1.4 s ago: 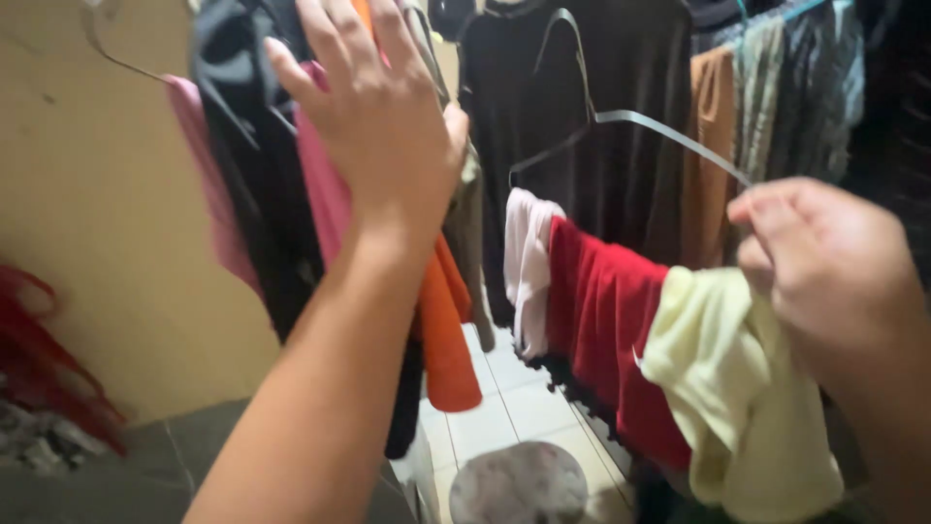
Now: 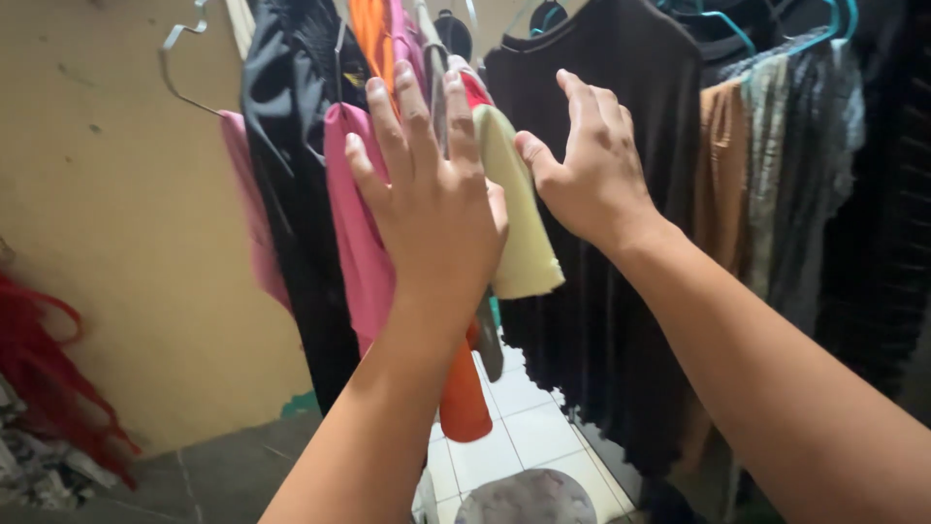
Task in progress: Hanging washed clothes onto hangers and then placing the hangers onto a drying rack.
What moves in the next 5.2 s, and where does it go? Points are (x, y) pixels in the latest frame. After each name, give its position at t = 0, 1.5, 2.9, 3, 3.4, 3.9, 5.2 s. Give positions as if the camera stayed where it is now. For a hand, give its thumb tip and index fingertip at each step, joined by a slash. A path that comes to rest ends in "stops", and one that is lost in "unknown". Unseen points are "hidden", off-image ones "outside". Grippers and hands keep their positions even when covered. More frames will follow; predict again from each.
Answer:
left hand: (481, 173)/(447, 72) outside outside outside outside (790, 511)/(785, 498) outside
right hand: (525, 141)/(568, 74) outside outside outside outside outside outside

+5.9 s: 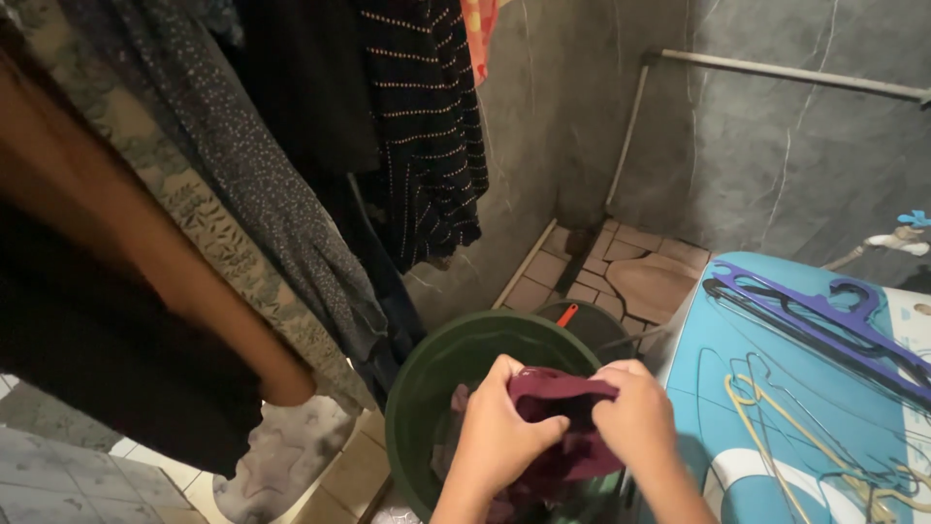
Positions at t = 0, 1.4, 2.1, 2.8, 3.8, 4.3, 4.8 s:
maroon garment: (561, 422) (569, 410) (544, 395) (550, 385) (560, 382) (563, 372) (570, 373)
left hand: (559, 412)/(534, 381) (571, 429)/(578, 395) (543, 401)/(545, 390) (533, 388)/(529, 374) (562, 394)/(562, 378) (519, 352)/(518, 327) (554, 369)/(546, 357)
right hand: (607, 405)/(591, 373) (607, 385)/(596, 361) (559, 386)/(566, 364) (558, 390)/(562, 355) (571, 366)/(579, 350) (576, 396)/(550, 342) (579, 366)/(590, 355)

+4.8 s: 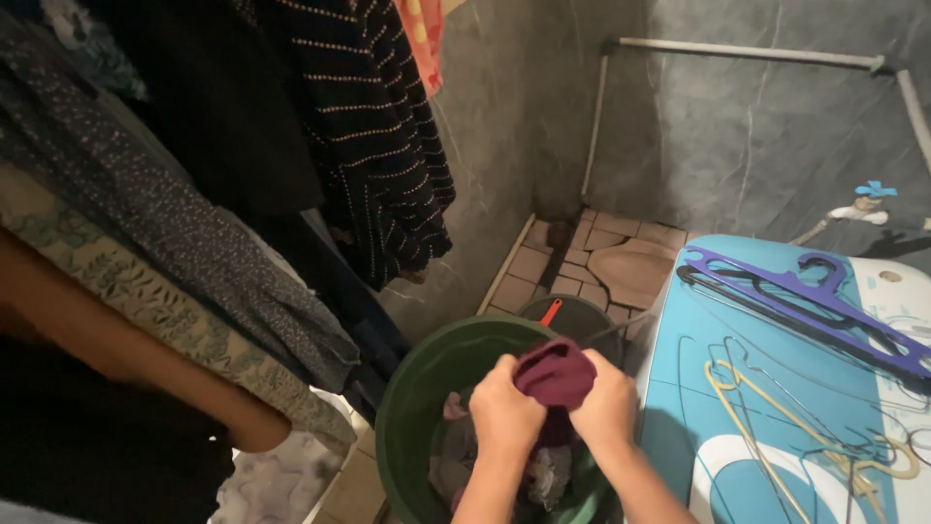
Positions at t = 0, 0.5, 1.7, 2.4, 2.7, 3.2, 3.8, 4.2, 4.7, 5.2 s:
maroon garment: (554, 384) (554, 393) (576, 381) (575, 413) (546, 413) (576, 416) (559, 417) (549, 414) (545, 413) (553, 400)
left hand: (537, 382)/(529, 370) (543, 379)/(533, 378) (380, 364)/(382, 369) (567, 410)/(560, 351) (526, 392)/(538, 367) (552, 420)/(554, 389) (535, 402)/(518, 386) (530, 404)/(530, 392) (508, 393)/(501, 387) (548, 414)/(557, 395)
right hand: (563, 375)/(574, 363) (559, 389)/(572, 360) (623, 363)/(620, 345) (556, 430)/(557, 397) (619, 376)/(603, 353) (573, 393)/(567, 363) (594, 399)/(577, 393) (566, 406)/(575, 370) (576, 435)/(541, 397) (566, 381)/(568, 363)

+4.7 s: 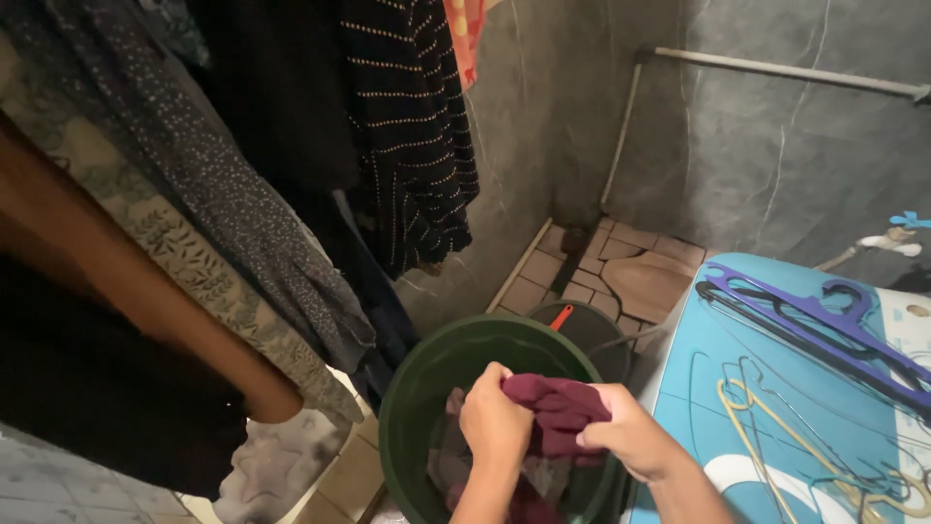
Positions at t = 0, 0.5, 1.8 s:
left hand: (518, 393)/(511, 387) (558, 417)/(567, 400) (495, 397)/(486, 367)
right hand: (583, 441)/(550, 401) (575, 386)/(579, 369) (542, 438)/(525, 393)

